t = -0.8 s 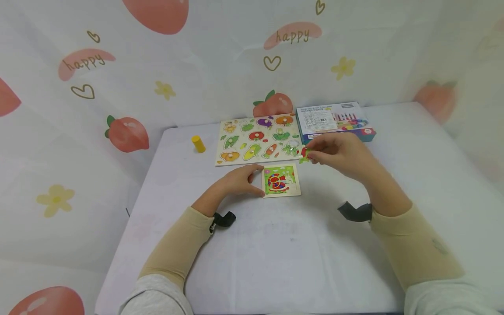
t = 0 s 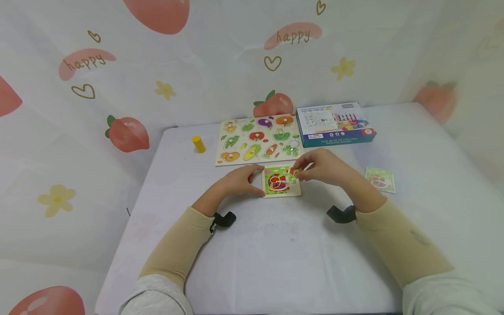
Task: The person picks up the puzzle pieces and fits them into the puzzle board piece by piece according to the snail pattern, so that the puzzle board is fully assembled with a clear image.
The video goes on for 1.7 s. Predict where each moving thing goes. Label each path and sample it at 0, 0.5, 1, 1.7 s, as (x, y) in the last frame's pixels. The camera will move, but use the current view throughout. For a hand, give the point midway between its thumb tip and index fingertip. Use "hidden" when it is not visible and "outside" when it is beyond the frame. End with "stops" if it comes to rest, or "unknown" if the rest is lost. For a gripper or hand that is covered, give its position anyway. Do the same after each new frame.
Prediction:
small red and green puzzle piece: (292, 172) (291, 184) (291, 184) hidden
right hand: (293, 174) (291, 187) (291, 189) unknown

